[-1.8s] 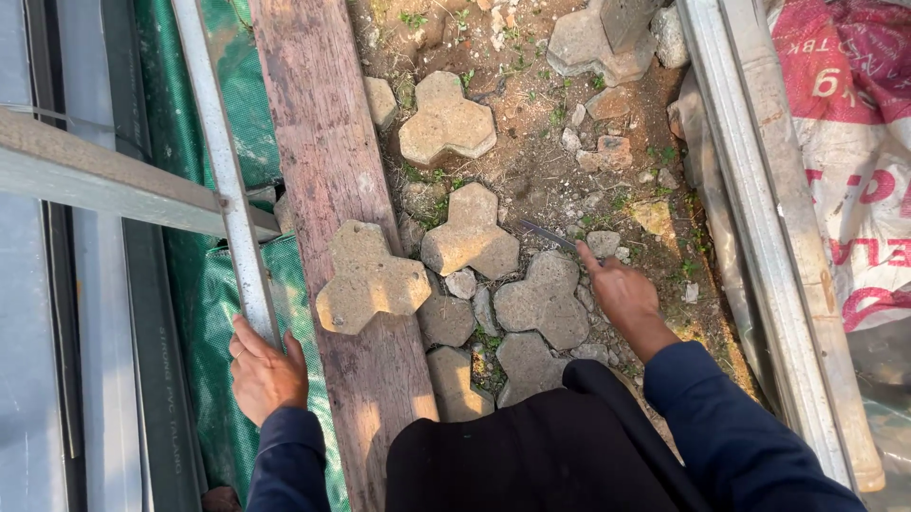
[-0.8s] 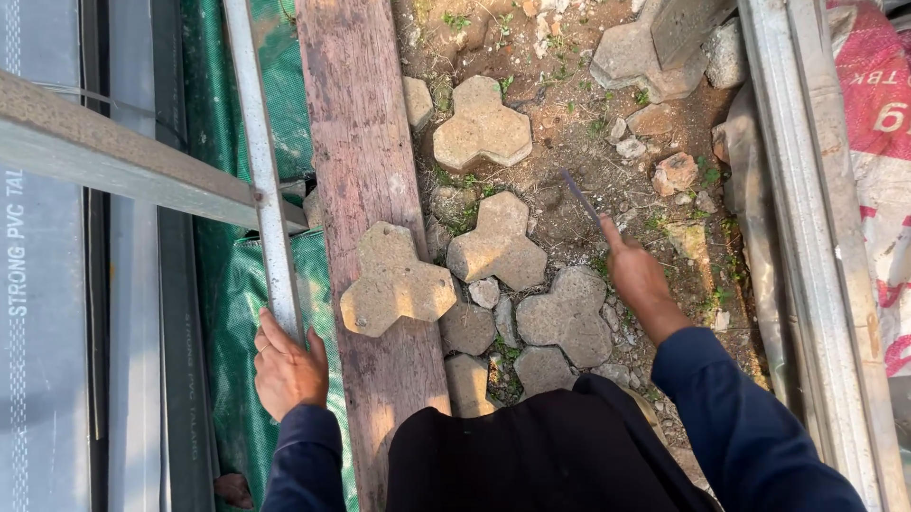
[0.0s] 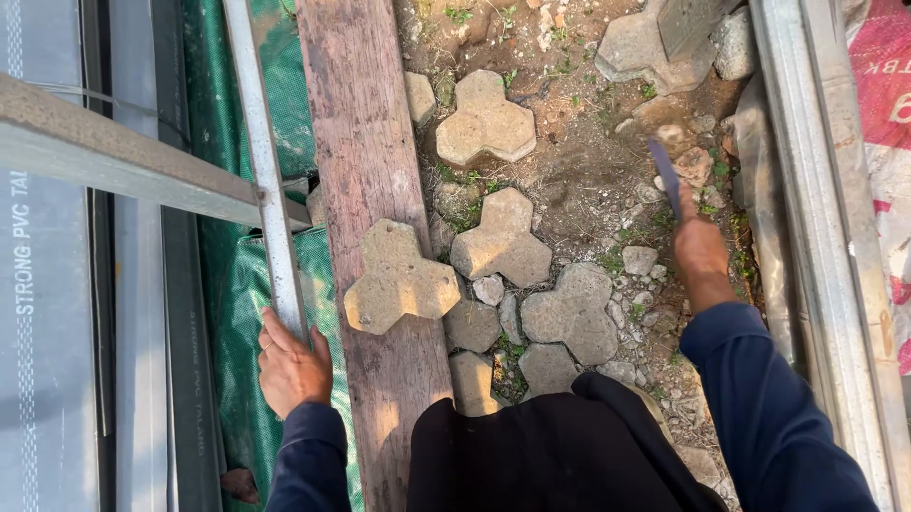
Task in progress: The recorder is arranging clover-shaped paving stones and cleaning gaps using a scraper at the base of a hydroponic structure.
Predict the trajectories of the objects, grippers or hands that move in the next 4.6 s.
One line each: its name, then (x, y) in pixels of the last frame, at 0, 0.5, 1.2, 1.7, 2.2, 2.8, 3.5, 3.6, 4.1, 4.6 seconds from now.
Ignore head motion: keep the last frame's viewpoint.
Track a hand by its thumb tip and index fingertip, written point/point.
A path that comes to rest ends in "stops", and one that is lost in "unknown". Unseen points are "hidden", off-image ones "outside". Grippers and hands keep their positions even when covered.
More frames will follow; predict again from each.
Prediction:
blue-grey scraper: (668, 179) (668, 215) (654, 239) (685, 253) (621, 258) (742, 252) (722, 314) (722, 330) (712, 317) (712, 317)
right hand: (686, 229)/(681, 183) (695, 275)/(687, 232) (679, 303)/(673, 256) (695, 313)/(708, 265) (661, 310)/(647, 265) (730, 306)/(753, 265) (724, 369)/(743, 338) (735, 399)/(738, 361) (505, 264)/(512, 221) (427, 300)/(406, 244)

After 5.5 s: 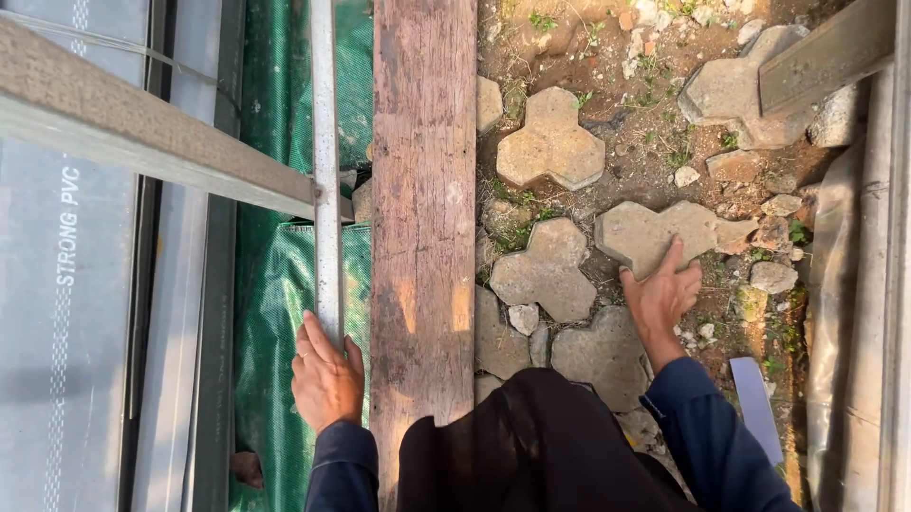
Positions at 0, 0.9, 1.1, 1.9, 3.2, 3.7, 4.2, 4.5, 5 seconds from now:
clover-shaped paving stone with dark spots: (656, 242) (662, 236) (657, 238) (651, 251) (647, 264) (647, 253) (639, 257) stops
right hand: (622, 270)/(682, 234) (611, 274)/(621, 265) (687, 183)/(727, 158) (625, 297)/(671, 247) (644, 300)/(663, 250) (667, 254)/(680, 266) (639, 204)/(681, 170) (530, 175)/(552, 102) (561, 182)/(572, 108)

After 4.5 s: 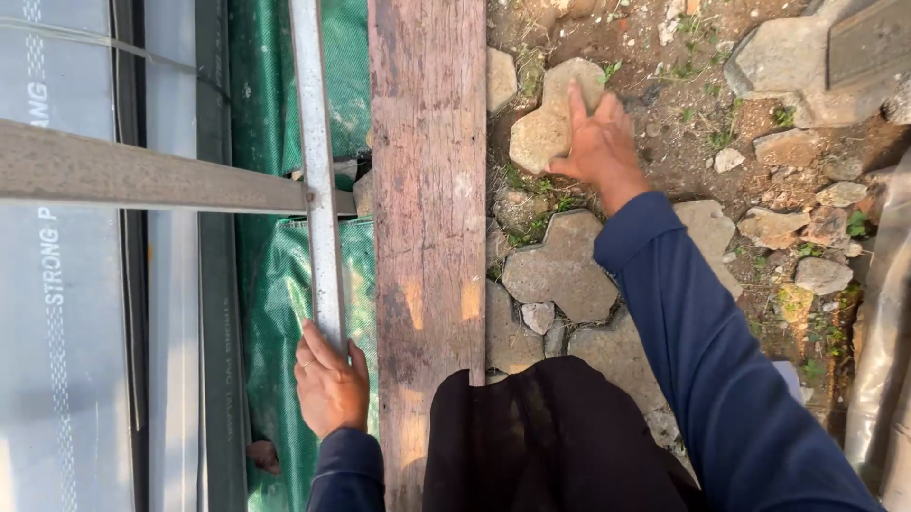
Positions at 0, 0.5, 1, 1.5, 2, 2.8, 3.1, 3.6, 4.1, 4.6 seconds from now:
blue-grey scraper: (782, 407) (782, 407) (782, 407) (782, 407) (782, 407) (782, 407) (774, 425) (799, 449) (783, 342) (736, 220)
clover-shaped paving stone: (568, 121) (574, 121) (646, 150) (652, 157) (641, 182) (640, 174) stops
right hand: (545, 171)/(570, 88) (579, 177)/(594, 94) (680, 194)/(658, 130) (593, 152)/(639, 82) (591, 192)/(610, 120) (640, 340)/(644, 310) (757, 453)/(795, 442) (772, 482)/(798, 463) (758, 366)/(774, 342) (738, 247)/(730, 212)

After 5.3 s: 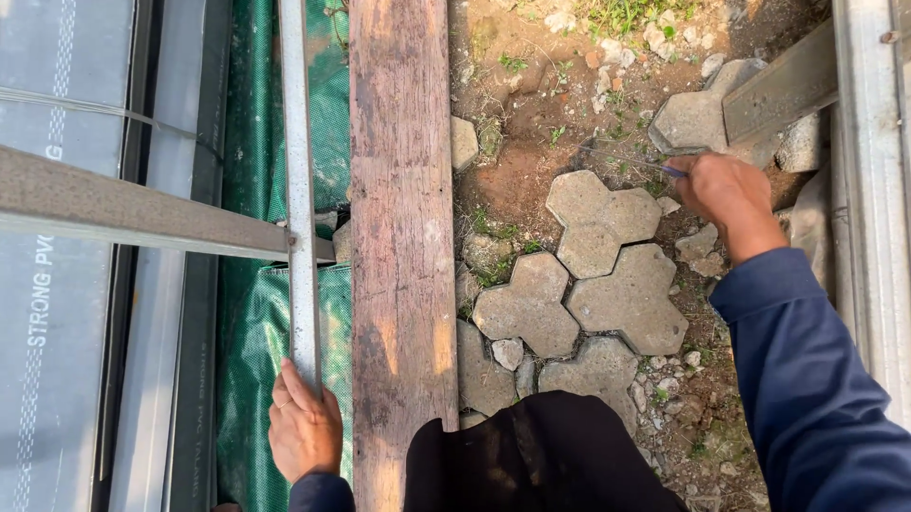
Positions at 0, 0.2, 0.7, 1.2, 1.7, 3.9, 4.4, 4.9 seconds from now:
blue-grey scraper: (648, 164) (664, 102) (682, 119) (650, 426) outside outside outside outside
left hand: (322, 391)/(278, 362) (322, 388)/(279, 359) (314, 377)/(272, 350) (342, 408)/(277, 367) unknown
right hand: (685, 184)/(670, 165) (698, 145)/(694, 126) (695, 144)/(692, 133) (677, 501)/(695, 466) outside outside outside outside

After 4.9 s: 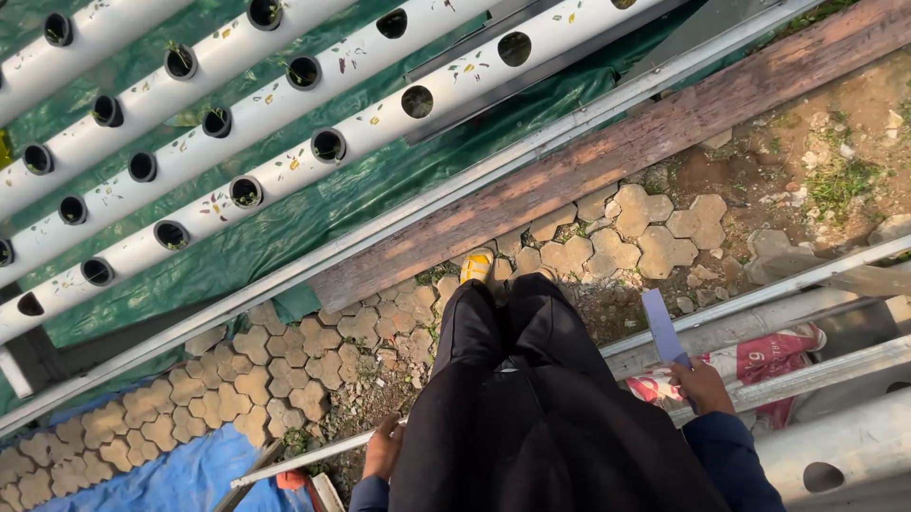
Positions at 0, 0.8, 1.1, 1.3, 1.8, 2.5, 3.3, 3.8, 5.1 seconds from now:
blue-grey scraper: (665, 330) (472, 154) (246, 164) (199, 236) (166, 292) (244, 354) (277, 359) (311, 364) (343, 371)
left hand: (403, 423)/(397, 411) (399, 349)/(390, 334) (399, 416)/(391, 409) (409, 453)/(404, 454) (400, 402)/(397, 400) (516, 428)/(514, 429) (408, 445)/(405, 453) (364, 493)/outside (372, 490)/outside
right hand: (671, 364)/(673, 371) (517, 216)/(517, 177) (346, 223)/(327, 192) (293, 264)/(270, 239) (252, 295)/(229, 278) (277, 326)/(266, 322) (295, 336)/(294, 326) (329, 344)/(330, 333) (362, 357)/(362, 353)

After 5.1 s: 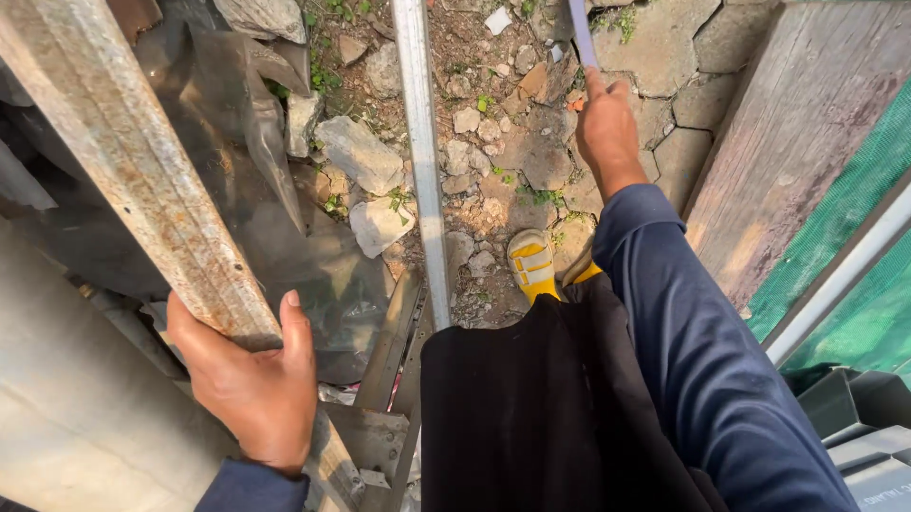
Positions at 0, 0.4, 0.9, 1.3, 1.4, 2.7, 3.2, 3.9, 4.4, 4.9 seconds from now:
blue-grey scraper: (582, 31) (537, 92) (576, 80) (504, 178) (530, 169) (787, 137) stops
right hand: (586, 104)/(589, 88) (560, 170)/(553, 136) (572, 112)/(576, 79) (519, 194)/(511, 169) (541, 186)/(540, 161) (709, 144)/(724, 105) (602, 30)/(605, 18) (509, 41)/(522, 11) outside (470, 3)/outside

